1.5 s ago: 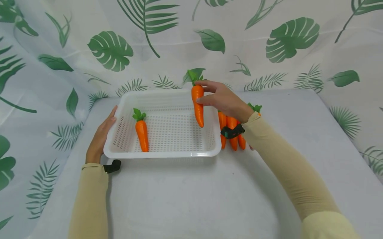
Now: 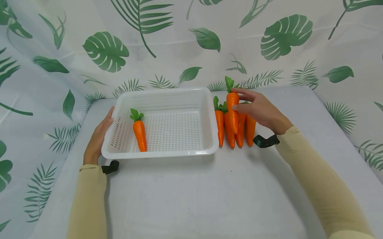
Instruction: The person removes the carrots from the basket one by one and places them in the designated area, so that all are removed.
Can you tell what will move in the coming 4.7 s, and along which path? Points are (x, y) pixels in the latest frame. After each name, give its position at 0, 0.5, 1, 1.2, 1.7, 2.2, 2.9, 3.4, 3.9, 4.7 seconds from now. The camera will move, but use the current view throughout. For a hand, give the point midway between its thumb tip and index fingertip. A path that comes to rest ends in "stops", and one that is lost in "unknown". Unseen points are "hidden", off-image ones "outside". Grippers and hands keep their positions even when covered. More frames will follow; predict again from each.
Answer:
orange toy carrot with green leaves: (233, 108) (248, 111) (262, 115) (264, 118) (264, 122) (261, 122) stops
right hand: (237, 99) (253, 101) (267, 105) (269, 108) (268, 113) (267, 113) (270, 109) (272, 97) (259, 88) (230, 78)

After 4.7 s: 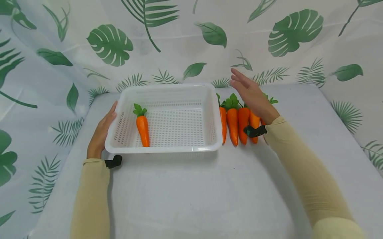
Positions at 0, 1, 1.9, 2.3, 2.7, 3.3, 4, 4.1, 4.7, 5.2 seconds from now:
right hand: (236, 75) (198, 74) (166, 83) (155, 90) (149, 99) (146, 110) (144, 116) (143, 116) (142, 118) (146, 120)

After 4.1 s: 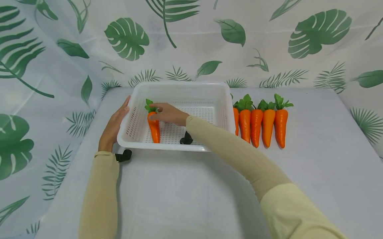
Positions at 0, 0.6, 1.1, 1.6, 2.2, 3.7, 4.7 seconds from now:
orange toy carrot with green leaves: (154, 123) (154, 124) (155, 123) (157, 122) (159, 121) (179, 106) (212, 97)
right hand: (156, 113) (154, 115) (157, 116) (160, 115) (162, 113) (182, 94) (218, 84)

